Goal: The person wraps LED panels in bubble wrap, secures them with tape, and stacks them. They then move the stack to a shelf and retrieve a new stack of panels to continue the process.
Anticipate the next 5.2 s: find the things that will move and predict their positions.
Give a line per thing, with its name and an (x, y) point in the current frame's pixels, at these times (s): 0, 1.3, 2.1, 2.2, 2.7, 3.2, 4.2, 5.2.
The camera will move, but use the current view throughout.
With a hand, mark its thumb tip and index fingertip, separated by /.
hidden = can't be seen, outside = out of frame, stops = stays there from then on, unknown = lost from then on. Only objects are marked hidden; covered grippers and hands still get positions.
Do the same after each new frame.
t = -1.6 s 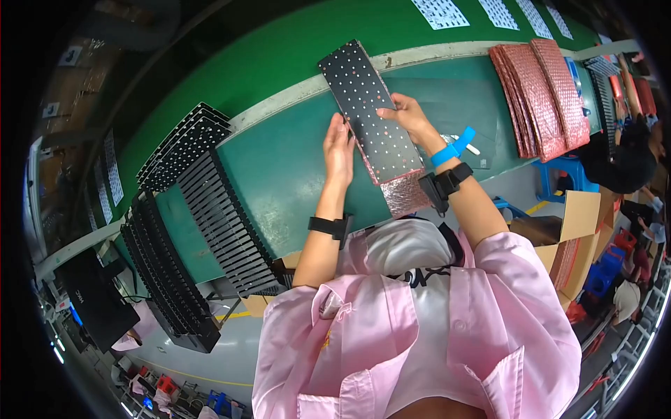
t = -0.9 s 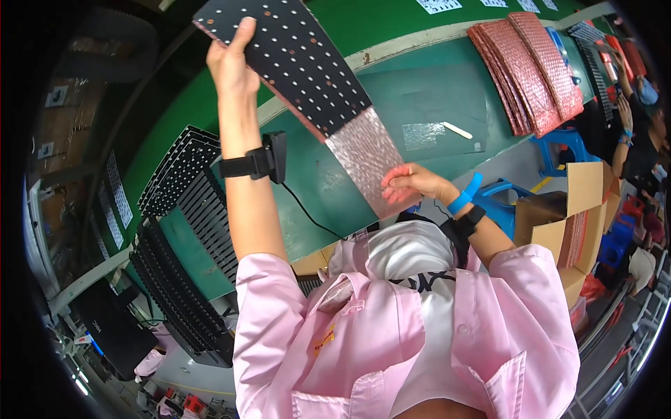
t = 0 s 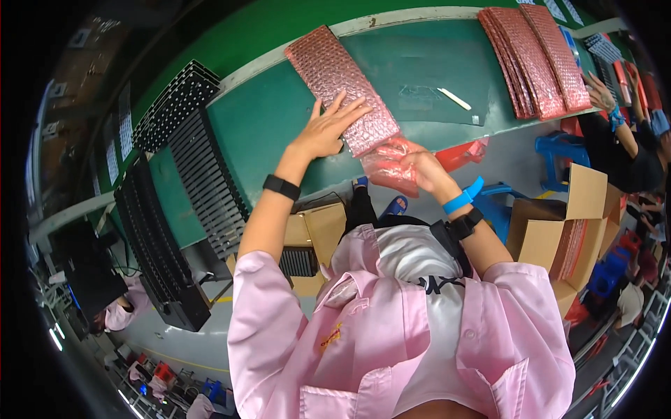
bubble-wrapped bundle of LED panels: (342, 90) (382, 134) (382, 127) (382, 129) (370, 142) (408, 134) stops
black LED panel: (174, 103) (174, 103) (174, 103) (174, 103) (174, 103) (218, 115) (375, 163) (375, 137)
long pink bubble wrap strip: (393, 164) (466, 166) (464, 168) (463, 171) (403, 221) (419, 211) stops
left hand: (342, 144)/(367, 109) (328, 155)/(318, 137) (316, 141)/(312, 128) (314, 140)/(309, 123) (339, 85)/(337, 78) (216, 131)/(201, 120) (354, 177)/(371, 164) (356, 165)/(369, 149)
right hand: (400, 161)/(387, 143) (448, 133)/(445, 119) (451, 131)/(452, 121) (454, 135)/(455, 124) (401, 194)/(396, 194) (482, 190)/(476, 193) (406, 143)/(395, 150) (387, 134)/(402, 141)

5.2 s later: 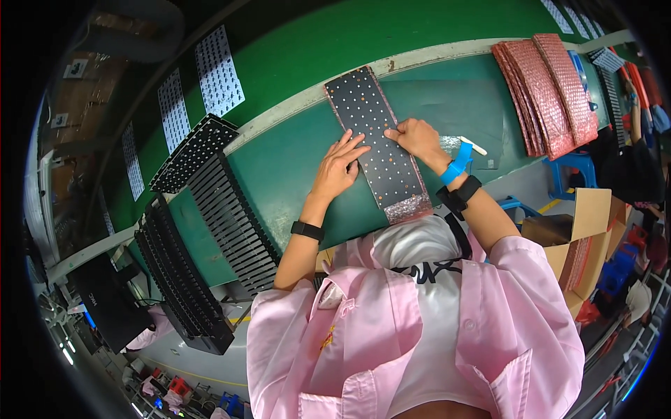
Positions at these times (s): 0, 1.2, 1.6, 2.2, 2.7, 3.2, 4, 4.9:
bubble-wrapped bundle of LED panels: (386, 131) (371, 153) (284, 65) (366, 167) (364, 168) (344, 146) (335, 143) (335, 143)
black LED panel: (374, 136) (357, 166) (277, 73) hidden hidden hidden hidden hidden
long pink bubble wrap strip: (409, 211) (409, 211) (365, 164) (442, 254) (443, 273) (387, 261) (380, 239) (371, 241)
white utility knife: (474, 146) (474, 146) (474, 146) (474, 146) (474, 146) (474, 146) (443, 143) (384, 251)
left hand: (355, 165)/(368, 148) (335, 134)/(327, 121) (258, 57)/(240, 46) (380, 209)/(391, 200) (387, 222)/(389, 213) (358, 197)/(358, 187) (390, 258)/(389, 254) (395, 233)/(383, 223)
right hand: (386, 133)/(401, 140) (401, 169)/(390, 166) (402, 200)/(395, 199) (416, 214)/(404, 206) (410, 207)/(403, 202) (384, 196)/(379, 195) (453, 127)/(455, 123) (397, 218)/(399, 214)

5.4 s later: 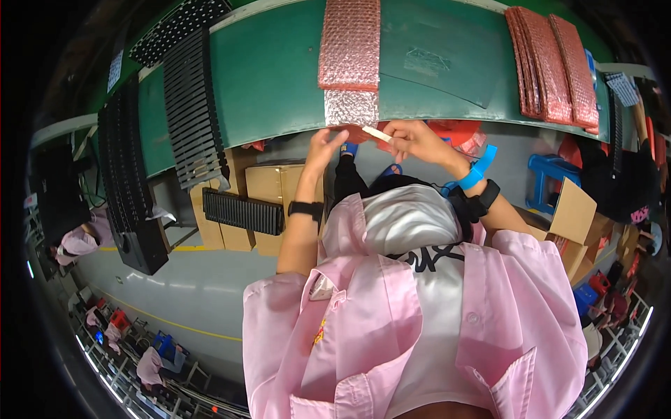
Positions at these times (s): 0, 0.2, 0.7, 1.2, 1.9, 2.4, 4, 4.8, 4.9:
bubble-wrapped bundle of LED panels: (350, 37) (350, 37) (350, 37) (350, 37) (350, 37) (350, 37) (353, 23) (336, 28) (336, 29)
long pink bubble wrap strip: (351, 113) (351, 127) (349, 132) (351, 127) (344, 131) (342, 147) (341, 103) (318, 104) (319, 107)
white utility knife: (379, 134) (368, 127) (341, 121) (363, 124) (447, 66) (454, 69) stops
left hand: (339, 130)/(334, 119) (353, 153)/(350, 144) (337, 132)/(345, 135) (333, 131)/(343, 137) (349, 141)/(353, 141) (357, 143)/(358, 147) (349, 89)/(350, 83) (325, 88)/(327, 80) (324, 88)/(326, 80)
right hand: (393, 143)/(392, 145) (381, 133)/(381, 135) (355, 120)/(353, 116) (381, 131)/(372, 120) (454, 86)/(452, 72) (349, 114)/(340, 105) (363, 76)/(380, 65) (591, 102)/(589, 101) (589, 101)/(586, 101)

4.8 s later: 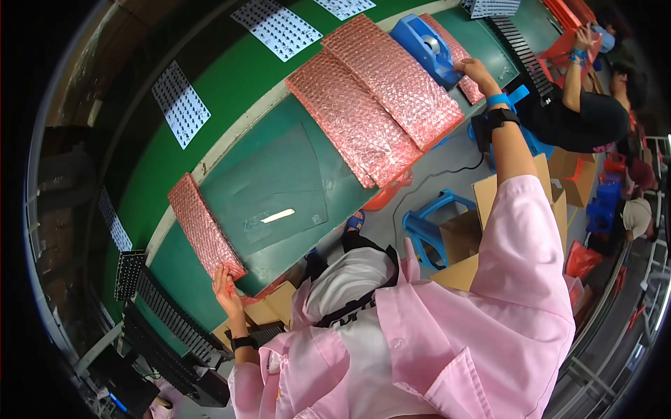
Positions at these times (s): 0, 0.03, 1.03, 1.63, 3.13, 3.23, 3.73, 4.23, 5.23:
bubble-wrapped bundle of LED panels: (204, 227) (205, 228) (203, 233) (195, 249) (207, 229) (209, 232) (209, 215) (345, 115) (347, 190)
long pink bubble wrap strip: (233, 290) (234, 291) (241, 297) (243, 291) (235, 288) (232, 285) (247, 286) (354, 202) (191, 370)
left hand: (229, 277)/(227, 268) (229, 278)/(226, 269) (229, 278)/(226, 268) (229, 269)/(222, 254) (207, 260)/(209, 251) (203, 254)/(208, 246) (220, 238)/(220, 226) (336, 127)/(334, 118) unknown
right hand: (457, 62)/(456, 63) (455, 63)/(453, 64) (492, 76)/(491, 73) (232, 272)/(227, 271) (232, 243)/(247, 235) (228, 242)/(245, 232) (237, 231)/(252, 212) (405, 148)/(415, 132) (291, 308)/(284, 299)

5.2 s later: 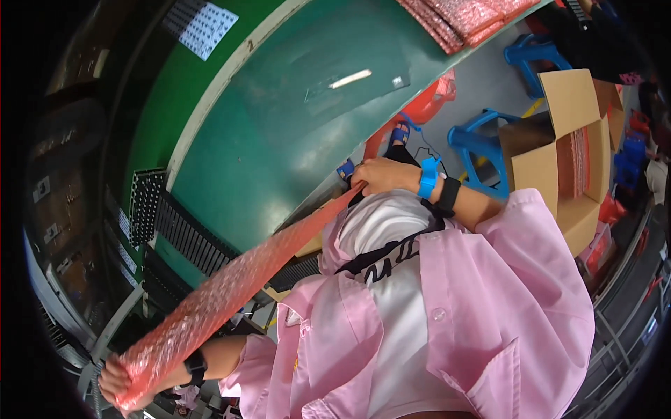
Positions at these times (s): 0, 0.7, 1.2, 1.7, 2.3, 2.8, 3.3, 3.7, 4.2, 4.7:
long pink bubble wrap strip: (236, 285) (331, 341) (331, 394) (307, 398) (378, 298) (337, 303) (356, 294) (262, 341) (295, 326) (362, 315)
left hand: (118, 411)/(122, 392) (290, 364)/(266, 343) outside outside (361, 300)/(355, 291) (300, 341)/(297, 341) (309, 360)/(300, 352) (289, 324)/(271, 315) (247, 406)/(248, 397) (264, 355)/(290, 349)
right hand: (364, 193)/(354, 184) (354, 308)/(362, 299) (379, 258)/(352, 235) (339, 267)/(330, 258) (394, 289)/(408, 267) (529, 118)/(484, 105) (462, 111)/(458, 109) (360, 252)/(329, 239) (405, 243)/(404, 240) (429, 227)/(422, 206)

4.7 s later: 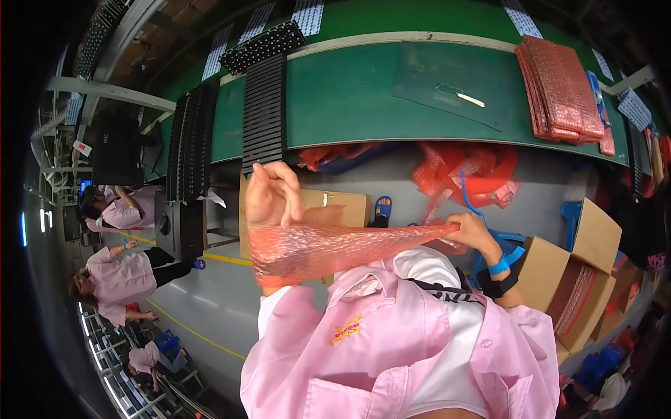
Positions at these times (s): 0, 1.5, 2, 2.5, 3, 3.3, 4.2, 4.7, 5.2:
long pink bubble wrap strip: (341, 246) (391, 155) (299, 201) (321, 234) (275, 180) (290, 148) (390, 82) (385, 73) (385, 73)
left hand: (254, 157)/(281, 173) (393, 172)/(391, 152) (262, 193)/(260, 159) (307, 226)/(302, 214) (200, 224)/(194, 210) (199, 154)/(197, 146) (372, 39)/(373, 40) (378, 88)/(383, 70) (311, 41)/(311, 28)
right hand: (438, 239)/(441, 222) (388, 193)/(392, 171) (386, 193)/(380, 194) (390, 204)/(384, 199) (405, 201)/(395, 199) (410, 209)/(407, 208) (408, 143)/(398, 125) unknown

